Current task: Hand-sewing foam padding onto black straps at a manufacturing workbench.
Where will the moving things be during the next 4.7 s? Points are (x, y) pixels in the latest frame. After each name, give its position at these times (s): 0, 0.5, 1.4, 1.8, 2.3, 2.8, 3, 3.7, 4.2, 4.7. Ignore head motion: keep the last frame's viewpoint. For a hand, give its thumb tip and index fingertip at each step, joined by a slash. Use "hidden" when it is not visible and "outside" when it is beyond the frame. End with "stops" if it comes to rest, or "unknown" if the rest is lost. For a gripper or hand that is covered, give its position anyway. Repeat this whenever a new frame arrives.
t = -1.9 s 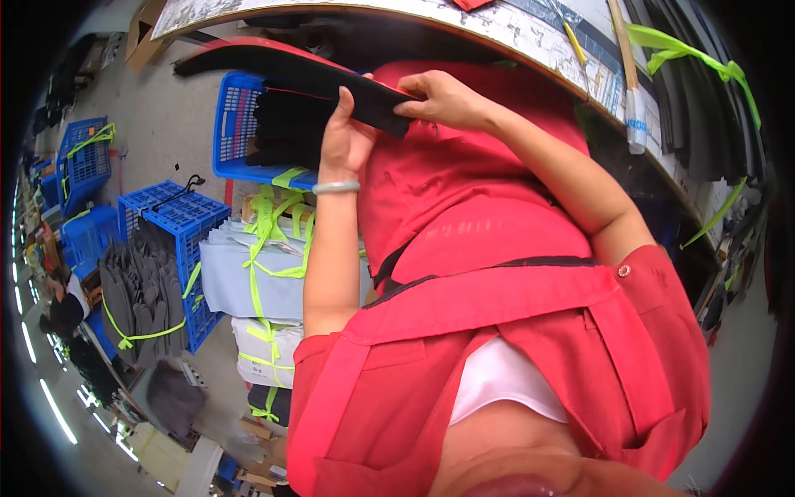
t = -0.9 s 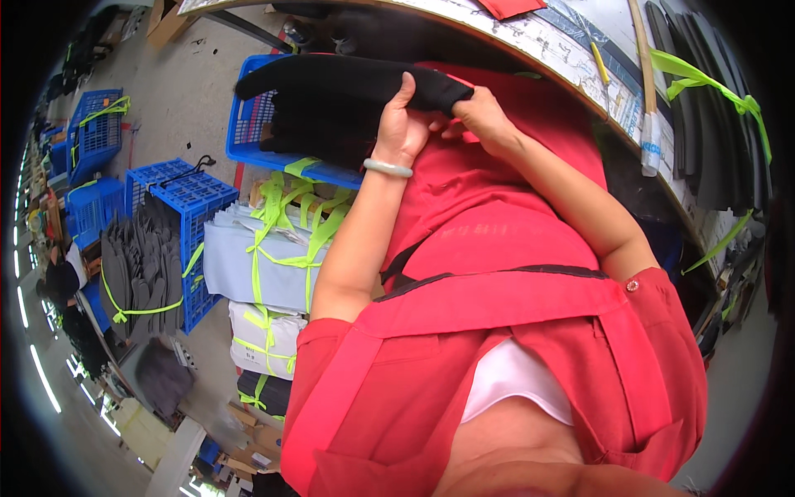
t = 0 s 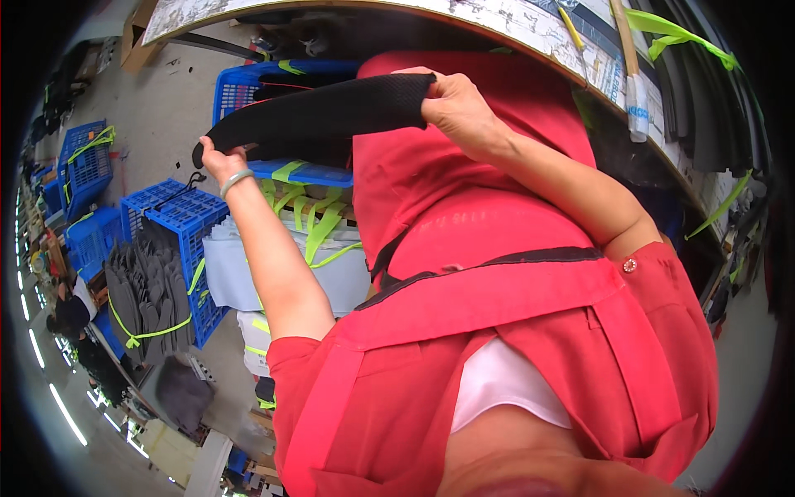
black padded strap with red backing: (320, 111) (321, 110) (285, 79) (270, 70) outside outside outside (284, 74) (290, 154) (290, 154)
left hand: (199, 136)/(215, 125) (208, 133)/(228, 118) (396, 125)/(397, 109) (401, 121)/(393, 101) (389, 22)/(391, 13) outside outside (363, 111)/(370, 106) (368, 174)/(369, 171) (336, 137)/(339, 131)
right hand: (401, 107)/(391, 98) (413, 110)/(404, 108) (390, 105)/(397, 106) (392, 101)/(394, 101) (439, 2)/(437, 12) (456, 15)/(464, 24) (449, 16)/(455, 25) (374, 100)/(375, 102) (392, 104)/(386, 108) outside

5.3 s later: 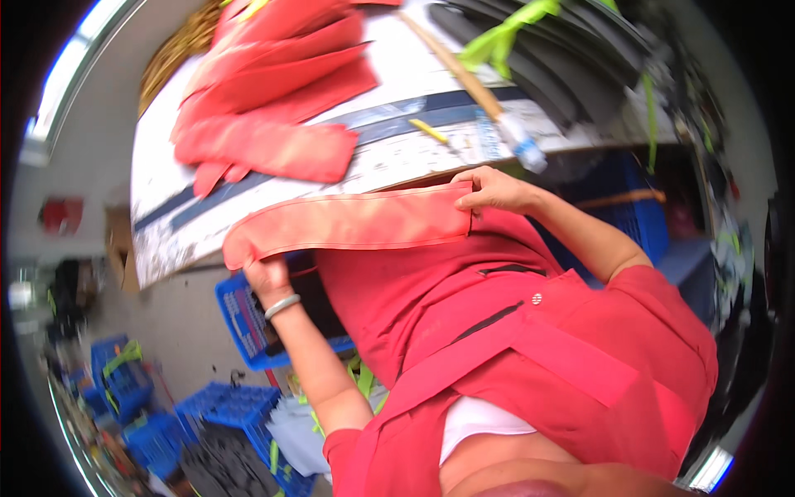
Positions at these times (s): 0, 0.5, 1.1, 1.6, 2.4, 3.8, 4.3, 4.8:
red and black strap sleeve: (354, 221) (386, 208) (386, 209) (368, 208) (269, 276) (320, 301) (307, 299) (307, 306)
gray foam padding strip: hidden (523, 60) (531, 60) (436, 155) (406, 250) (412, 288) (424, 265) (419, 265)
left hand: (239, 240)/(250, 219) (263, 214)/(271, 204) (263, 217)/(271, 206) (252, 221)/(266, 202) (220, 300)/(227, 267) (284, 301)/(296, 266) (326, 288)/(331, 274) (324, 287)/(330, 275)
right hand: (456, 206)/(449, 201) (550, 101)/(554, 87) (563, 91)/(562, 65) (447, 261)/(425, 213) (321, 268)/(325, 267) (310, 296)/(304, 279) (339, 303)/(344, 281) (332, 302)/(336, 285)

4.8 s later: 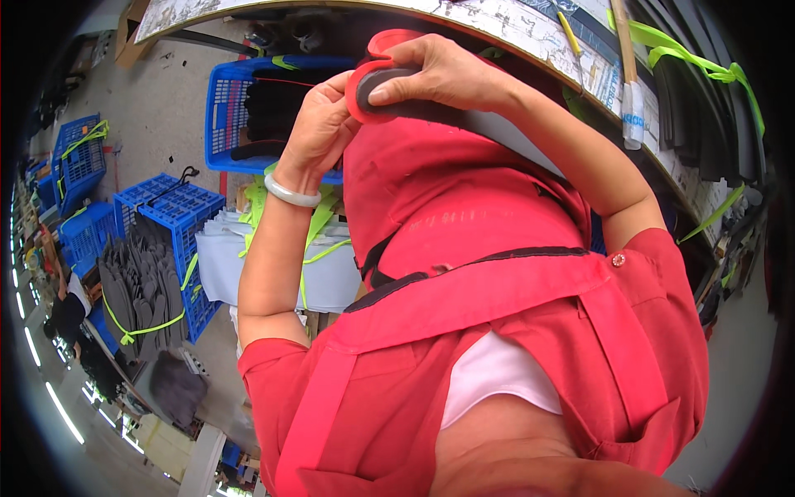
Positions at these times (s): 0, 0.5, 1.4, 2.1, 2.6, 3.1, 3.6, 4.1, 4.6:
red and black strap sleeve: (389, 50) (399, 47) (294, 57) (348, 48) (348, 59) (346, 67) (331, 53) stops
gray foam padding strip: (491, 127) (492, 135) (487, 132) (508, 160) (504, 159) (501, 162) (488, 160) (487, 149) (470, 140)
left hand: (366, 81)/(379, 75) (383, 73)/(380, 63) (359, 13)/outside (376, 37)/(389, 27) (376, 35)/(405, 36) (390, 49)/(396, 49) (382, 47)/(390, 40) (379, 43)/(393, 42) (376, 47)/(393, 44)
right hand: (371, 101)/(381, 88) (396, 80)/(393, 76) (371, 16)/outside (417, 81)/(408, 33) (423, 101)/(398, 76) (422, 103)/(399, 81) (412, 108)/(389, 84) (422, 108)/(399, 88) (415, 106)/(386, 76)

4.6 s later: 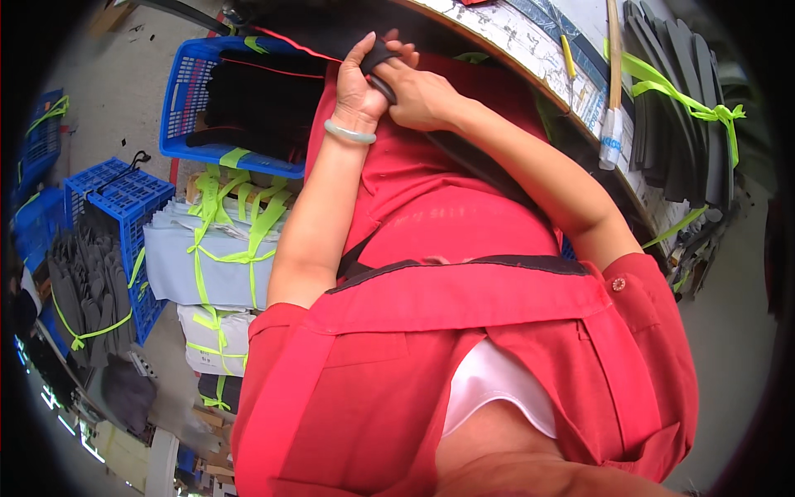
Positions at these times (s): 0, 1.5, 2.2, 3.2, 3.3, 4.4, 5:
red and black strap sleeve: (319, 31) (331, 36) (336, 38) (336, 39) (334, 41) (344, 43) (349, 39)
gray foam padding strip: (453, 147) (408, 109) (411, 110) (397, 100) (400, 106) (403, 111) (395, 91)
right hand: (401, 105)/(375, 68) (421, 121)/(395, 85) (425, 120)/(398, 87) (407, 114)/(386, 85) (416, 117)/(391, 83) (420, 116)/(391, 86) (414, 105)/(381, 67)

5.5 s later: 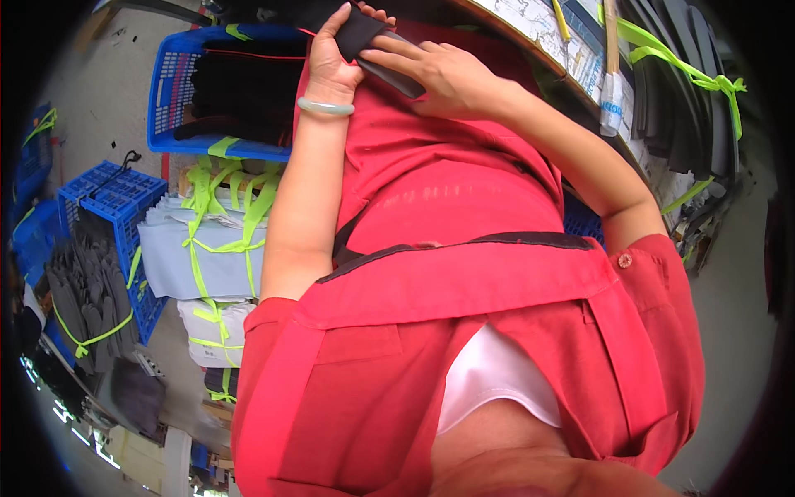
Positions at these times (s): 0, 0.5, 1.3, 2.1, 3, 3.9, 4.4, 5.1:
red and black strap sleeve: (328, 15) (337, 14) (331, 14) (237, 19) outside (265, 52) (258, 38) (253, 52)
gray foam padding strip: (389, 77) (381, 78) (369, 61) hidden hidden hidden hidden hidden
left hand: (343, 9)/(362, 10) (358, 11)/(377, 13) (350, 12)/(362, 9) (306, 35)/(315, 28) (425, 61)/(435, 98) (318, 37)/(344, 34) (317, 47)/(324, 46) (358, 79)/(348, 65)
right hand: (414, 89)/(379, 63) (411, 85)/(372, 56) (406, 71)/(374, 50) (371, 86)/(344, 80) outside (381, 41)/(374, 19) (365, 106)/(381, 121) (387, 82)/(412, 96)

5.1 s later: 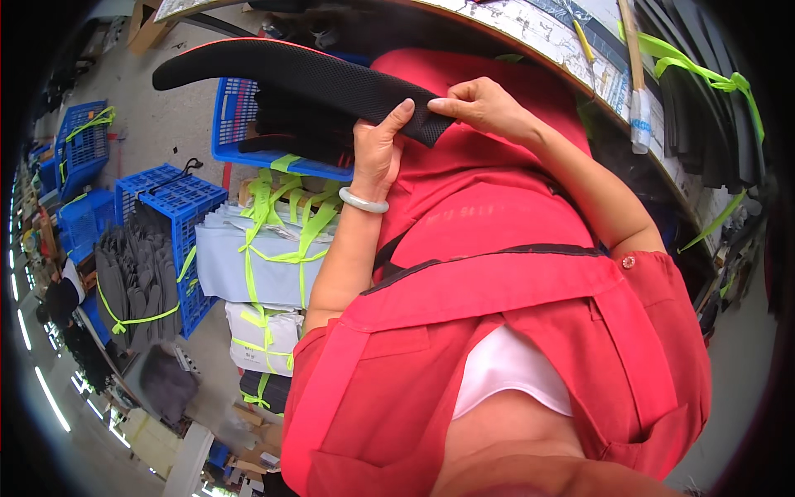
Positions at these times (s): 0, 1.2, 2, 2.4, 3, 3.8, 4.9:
red and black strap sleeve: (317, 75) (325, 105) (345, 111) (287, 90) (400, 175) (396, 189) (380, 182)
left hand: (408, 103)/(399, 91) (299, 81)/(303, 73) (242, 90)/(252, 85) (183, 69)/(193, 69) (428, 86)/(434, 90) (426, 97)/(427, 105) (388, 91)/(439, 106)
right hand: (433, 106)/(456, 119) (425, 115)/(437, 111) (457, 132)/(466, 129) (443, 118)/(443, 115) (403, 53)/(410, 57) (420, 59)/(416, 80) (431, 69)/(418, 78)

